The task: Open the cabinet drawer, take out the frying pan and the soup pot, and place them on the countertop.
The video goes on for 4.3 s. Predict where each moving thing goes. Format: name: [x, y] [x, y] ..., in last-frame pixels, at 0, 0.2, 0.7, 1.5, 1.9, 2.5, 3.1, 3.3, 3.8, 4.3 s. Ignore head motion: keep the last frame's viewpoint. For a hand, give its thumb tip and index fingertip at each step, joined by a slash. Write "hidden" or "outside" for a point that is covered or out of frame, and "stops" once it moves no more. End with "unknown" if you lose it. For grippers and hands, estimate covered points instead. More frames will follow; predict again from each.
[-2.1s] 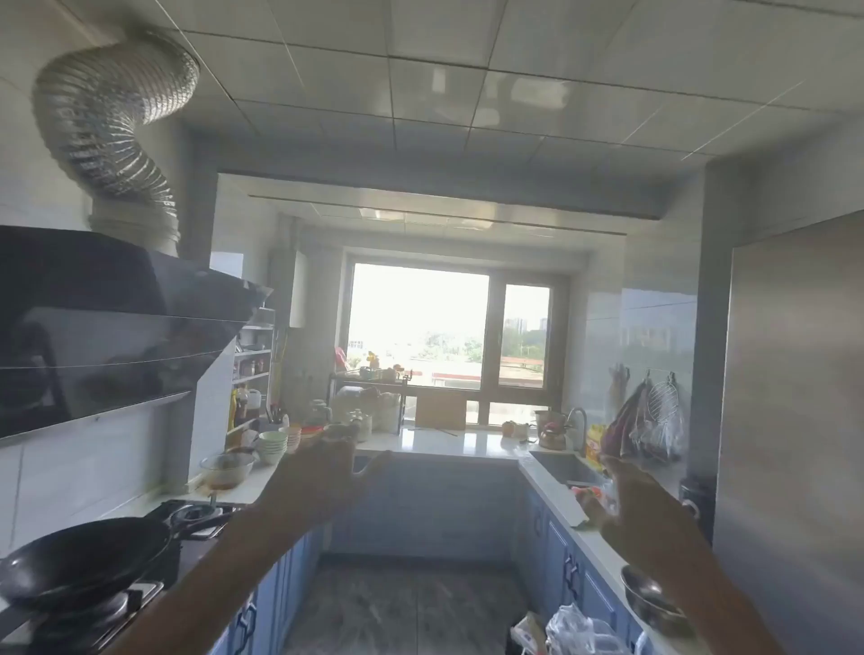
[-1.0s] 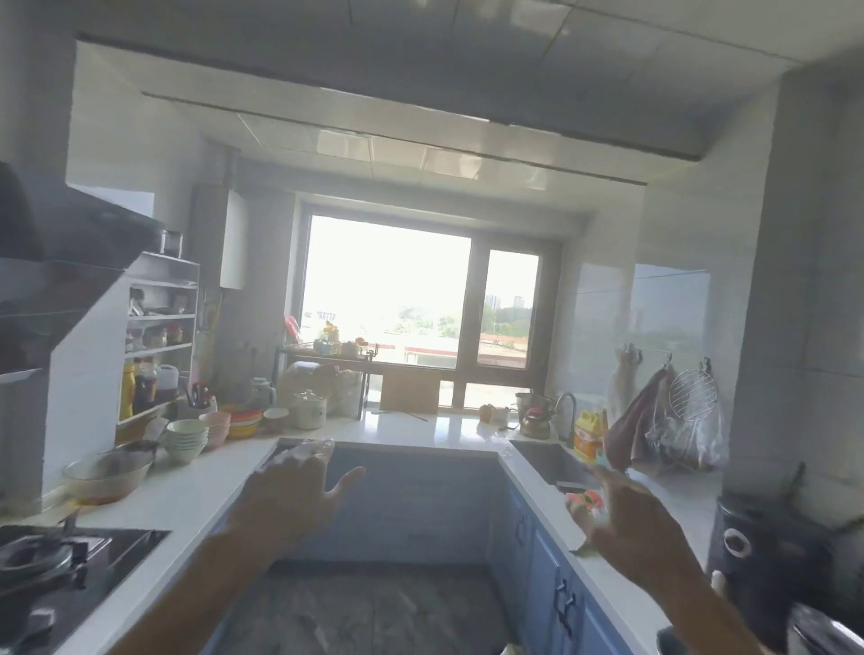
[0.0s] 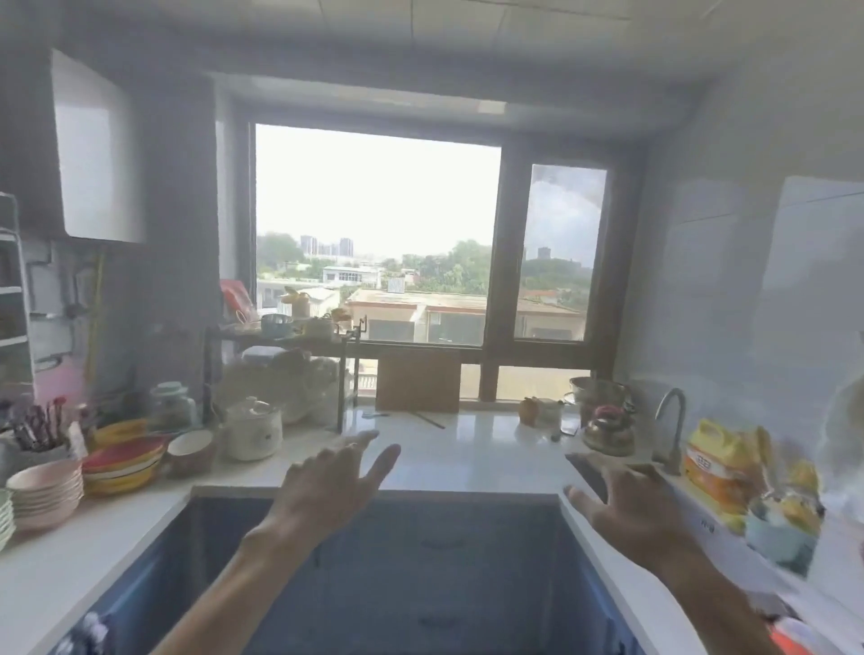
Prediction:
blue cabinet drawer with wire rack: [443, 543] [443, 543] [443, 543] [440, 546] [443, 563] [449, 610] [449, 631] stops
left hand: [398, 440]/[381, 414] [407, 432]/[399, 423] [433, 500]/[433, 503] [435, 549]/[435, 553] [439, 577]/[440, 583] [445, 627]/[446, 633] outside outside outside [382, 538]/[383, 535]
right hand: [563, 485]/[562, 448] [519, 465]/[518, 445] [470, 519]/[470, 516] [446, 551]/[444, 551] [450, 581]/[447, 579] [458, 639]/[453, 632] outside outside outside [447, 553]/[446, 554]

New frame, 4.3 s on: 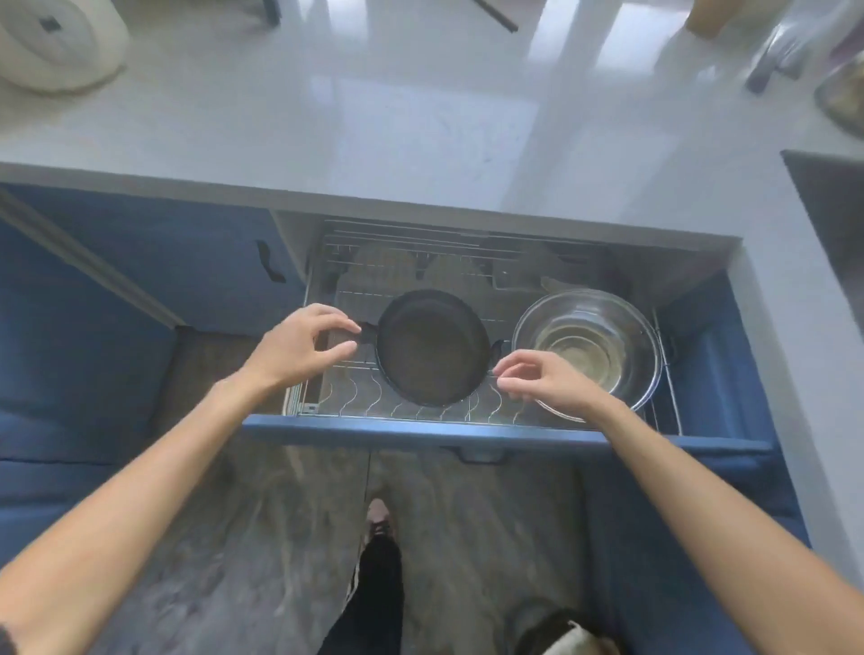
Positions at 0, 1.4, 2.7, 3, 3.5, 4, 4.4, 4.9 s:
black frying pan: [432, 347] [416, 319] [387, 125] stops
steel soup pot with two black handles: [589, 351] [589, 351] [589, 351] [589, 351] [583, 348] [577, 339] [556, 338] [664, 137]
left hand: [358, 344]/[363, 334] [287, 317]/[287, 293] [296, 124]/[270, 88] [508, 286]/[516, 265] [504, 356]/[509, 346] [502, 326]/[513, 313] [470, 290]/[474, 287] [528, 63]/[543, 48]
right hand: [501, 385]/[497, 381] [502, 328]/[492, 301] [506, 132]/[500, 123] [655, 307]/[650, 298] [658, 344]/[657, 330] [657, 339]/[654, 330] [679, 349]/[669, 338] [843, 167]/[837, 146]

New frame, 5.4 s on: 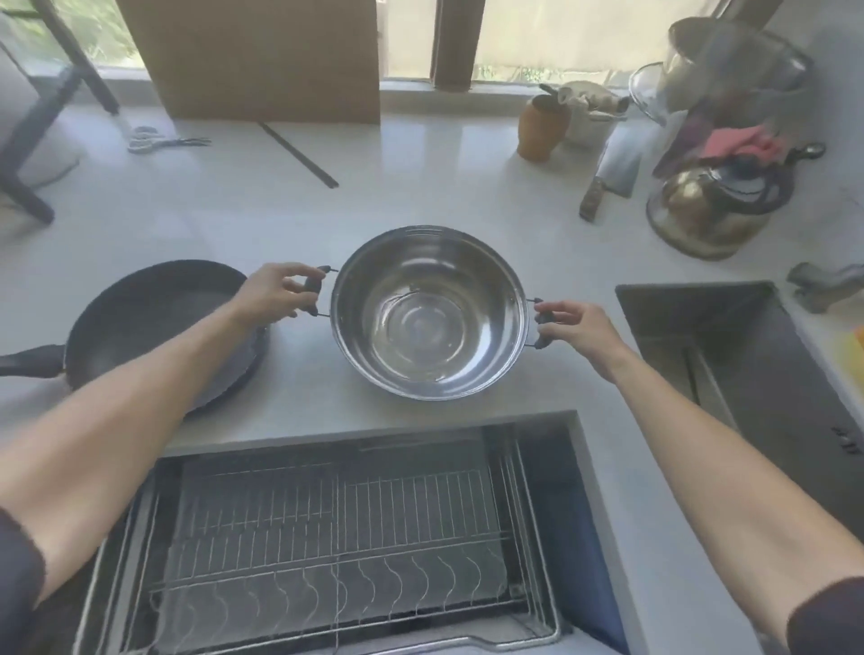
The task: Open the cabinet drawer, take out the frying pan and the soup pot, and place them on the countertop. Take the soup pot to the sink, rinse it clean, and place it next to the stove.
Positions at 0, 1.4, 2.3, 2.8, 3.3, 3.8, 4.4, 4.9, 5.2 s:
blue cabinet drawer with wire rack: [378, 635] [378, 635] [335, 592] [330, 477] [331, 456] [335, 448] hidden hidden hidden
steel soup pot with two black handles: [428, 313] [434, 305] [434, 305] [434, 305] [434, 305] [434, 305] [434, 305] [420, 312] [448, 297]
left hand: [313, 300]/[328, 285] outside [307, 654]/[312, 646] [314, 503]/[316, 502] [314, 464]/[315, 468] [306, 458]/[314, 433] [306, 281]/[315, 257] [315, 276]/[331, 267] unknown
right hand: [543, 334]/[535, 315] outside [346, 646]/[347, 633] [334, 503]/[343, 496] [339, 459]/[345, 456] [375, 467]/[369, 456] [528, 317]/[524, 298] [538, 319]/[528, 304] [584, 339]/[574, 319]

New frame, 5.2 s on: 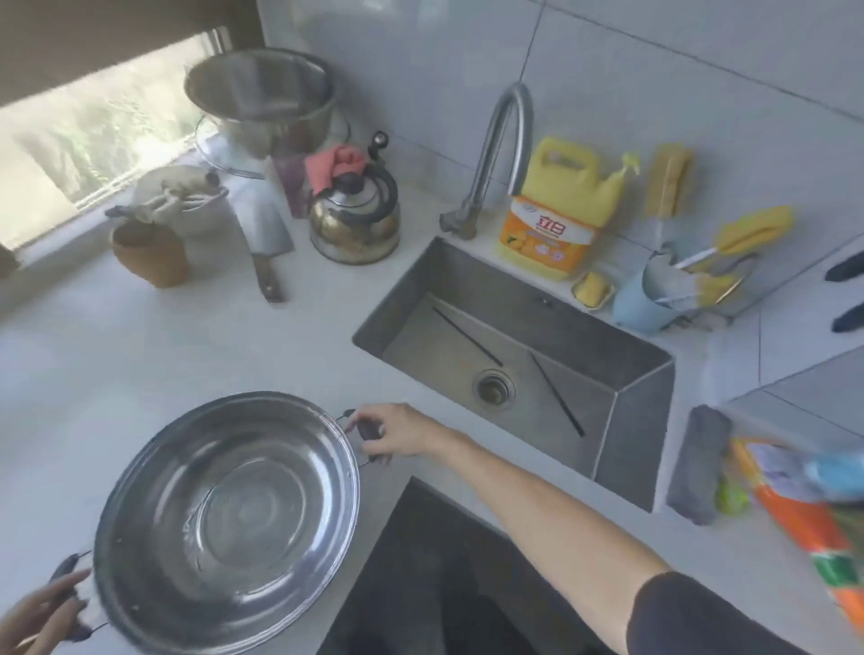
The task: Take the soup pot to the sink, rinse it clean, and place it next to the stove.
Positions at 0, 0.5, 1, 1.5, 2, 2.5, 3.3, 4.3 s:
steel soup pot with two black handles: [227, 524] [459, 342] [479, 361] [468, 374] [471, 379] [470, 381] [489, 358] [490, 346]
right hand: [370, 448]/[349, 436] [564, 352]/[557, 337] [549, 378]/[545, 363] [529, 390]/[526, 375] [529, 390]/[525, 373] [529, 391]/[528, 378] [555, 347]/[548, 345] [562, 326]/[553, 324]

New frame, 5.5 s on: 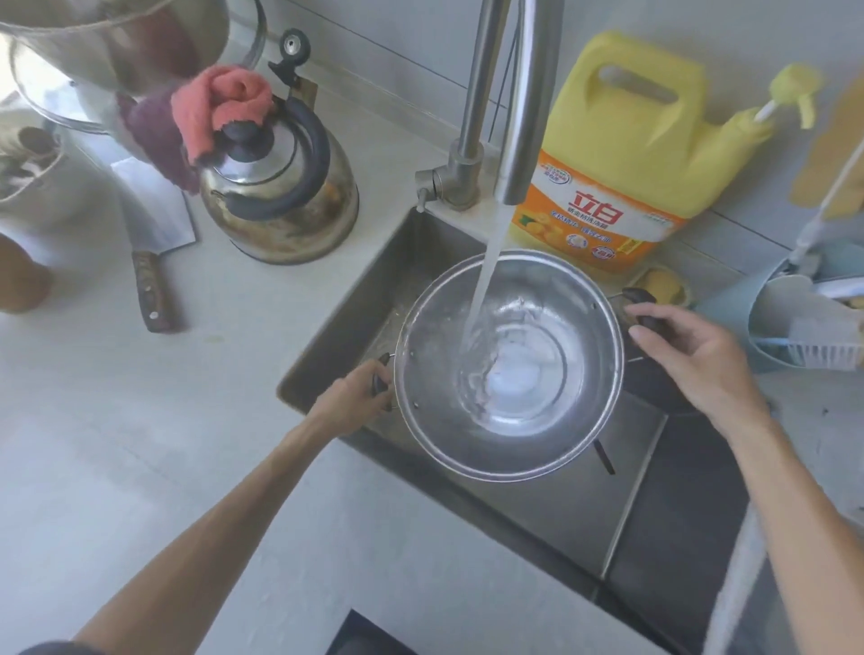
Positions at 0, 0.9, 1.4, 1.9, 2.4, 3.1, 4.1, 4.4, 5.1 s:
steel soup pot with two black handles: [509, 365] [489, 379] [475, 347] [479, 378] [494, 343] [523, 307] [464, 337] [459, 341] [469, 360]
left hand: [396, 394]/[390, 389] [366, 394]/[368, 397] [343, 339]/[352, 335] [359, 382]/[362, 386] [365, 336]/[367, 333] [385, 312]/[381, 297] [354, 236]/[376, 224] [354, 253]/[376, 242] [359, 290]/[374, 284]
right hand: [630, 329]/[626, 311] [608, 348]/[610, 340] [587, 389]/[600, 382] [598, 356]/[589, 342] [599, 401]/[613, 396] [632, 373]/[645, 361] [561, 422]/[544, 404] [557, 445]/[553, 424] [578, 406]/[565, 400]

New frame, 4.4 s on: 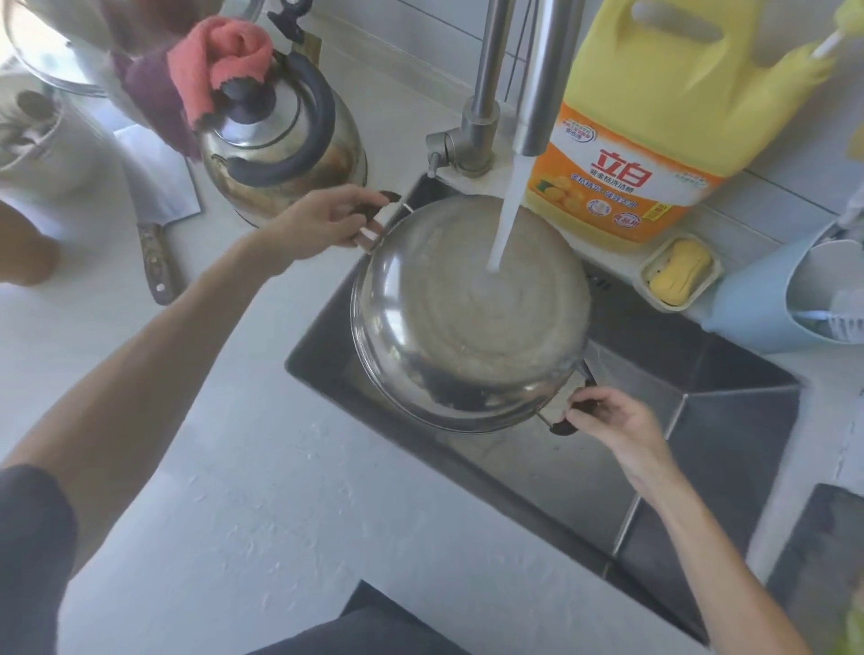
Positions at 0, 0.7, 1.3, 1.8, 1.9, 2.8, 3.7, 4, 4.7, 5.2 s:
steel soup pot with two black handles: [471, 313] [481, 333] [503, 316] [464, 351] [463, 340] [482, 352] [505, 352] [493, 364] [486, 372] [486, 372]
left hand: [361, 221]/[384, 209] [367, 259]/[382, 253] [374, 305]/[376, 298] [364, 235]/[380, 238] [360, 228]/[382, 228] [393, 236]/[405, 230] [368, 318]/[404, 304] [387, 346]/[409, 323] [441, 180]/[432, 153] [442, 174]/[440, 161]
right hand: [574, 421]/[569, 401] [596, 382]/[582, 376] [651, 329]/[648, 313] [539, 441]/[538, 435] [537, 446]/[536, 439] [559, 443]/[551, 440] [606, 401]/[597, 390] [588, 407]/[575, 386] [571, 406]/[564, 387] [568, 403]/[564, 391]

